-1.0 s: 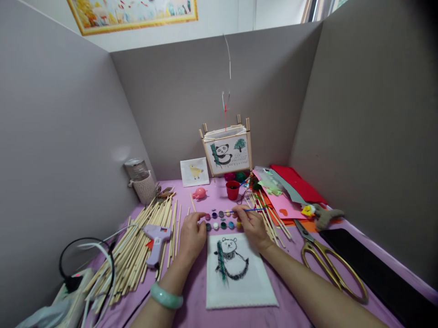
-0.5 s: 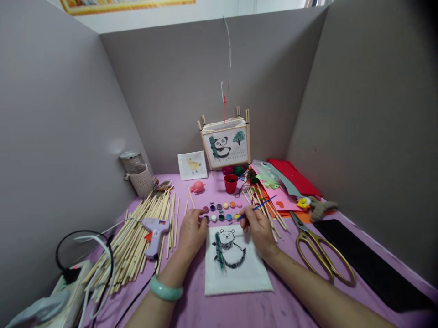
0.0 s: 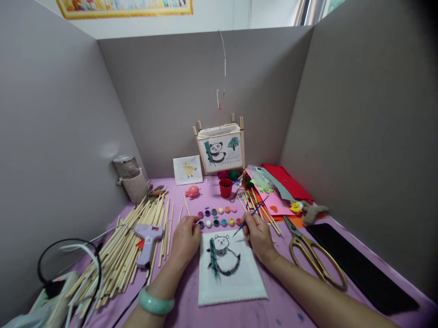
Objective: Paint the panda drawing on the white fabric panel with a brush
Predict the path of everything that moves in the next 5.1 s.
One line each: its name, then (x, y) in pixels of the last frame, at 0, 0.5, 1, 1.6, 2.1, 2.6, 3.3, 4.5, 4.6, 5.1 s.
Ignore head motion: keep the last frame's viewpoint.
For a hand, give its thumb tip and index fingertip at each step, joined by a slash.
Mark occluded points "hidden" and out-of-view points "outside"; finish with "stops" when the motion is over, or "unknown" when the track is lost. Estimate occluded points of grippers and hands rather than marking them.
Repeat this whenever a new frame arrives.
blue paintbrush: (250, 217) (260, 226) (261, 228) (257, 230) (256, 230) (257, 230) (272, 229) (262, 238) (261, 239) (263, 242)
right hand: (246, 213)/(242, 224) (252, 223)/(248, 234) (252, 228)/(249, 238) (247, 231)/(243, 235) (247, 231)/(245, 237) (246, 232)/(245, 238) (259, 224)/(251, 227) (251, 239)/(247, 243) stops

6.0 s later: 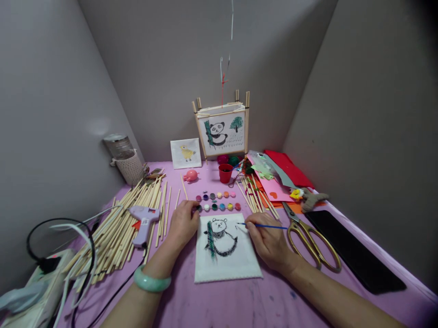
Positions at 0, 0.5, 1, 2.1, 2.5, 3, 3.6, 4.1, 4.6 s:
blue paintbrush: (263, 226) (266, 225) (237, 201) (250, 198) (215, 210) stops
paint pot strip with black, white, green, blue, yellow and red pots: (218, 207) (218, 207) (218, 208) (218, 207) (210, 205) (202, 203) stops
left hand: (195, 211)/(199, 205) (195, 211)/(199, 204) (197, 211)/(199, 204) (196, 212)/(198, 204) (199, 206)/(202, 201) (205, 205)/(205, 201) stops
right hand: (251, 225)/(247, 229) (254, 224)/(249, 227) (227, 204)/(224, 204) (237, 199)/(234, 202) (207, 206)/(202, 203) (204, 203)/(202, 201) (203, 203)/(205, 203) stops

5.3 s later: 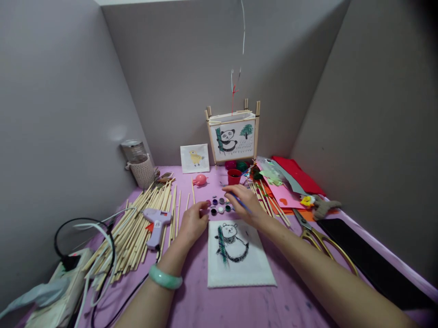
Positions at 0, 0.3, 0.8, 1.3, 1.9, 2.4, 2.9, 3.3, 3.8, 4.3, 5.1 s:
blue paintbrush: (240, 203) (255, 198) (238, 208) (234, 211) (236, 209) (237, 207) (238, 206) (240, 205) (254, 203) (271, 218) (267, 221)
left hand: (205, 215)/(209, 203) (210, 210)/(212, 203) (210, 207)/(213, 204) (210, 206)/(214, 203) (210, 206)/(214, 203) (211, 207)/(214, 203) (211, 207)/(214, 204) (211, 207)/(214, 203) (209, 207)/(212, 203) (203, 209)/(205, 211) (208, 214)/(209, 217)
right hand: (227, 195)/(221, 192) (244, 195)/(238, 198) (231, 208)/(230, 211) (227, 211)/(225, 215) (228, 209)/(226, 213) (229, 206)/(228, 212) (230, 205)/(229, 209) (231, 204)/(229, 209) (245, 198)/(244, 204) (265, 213)/(264, 225) (260, 216)/(260, 228)

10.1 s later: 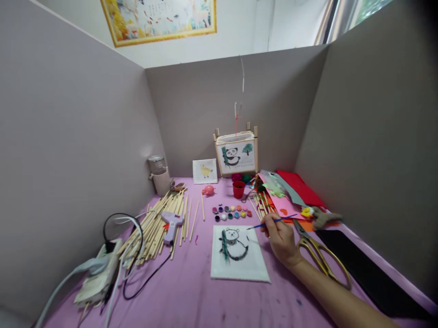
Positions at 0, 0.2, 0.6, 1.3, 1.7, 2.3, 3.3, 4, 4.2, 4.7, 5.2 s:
blue paintbrush: (271, 222) (272, 225) (270, 230) (268, 231) (267, 231) (268, 231) (270, 225) stops
right hand: (266, 217)/(262, 226) (268, 221)/(264, 232) (264, 225)/(262, 237) (262, 228)/(261, 238) (262, 227)/(261, 238) (261, 228)/(259, 237) (265, 222)/(262, 229) (263, 224)/(260, 223) (263, 223)/(260, 223) (264, 223)/(262, 226) (264, 220)/(263, 222)

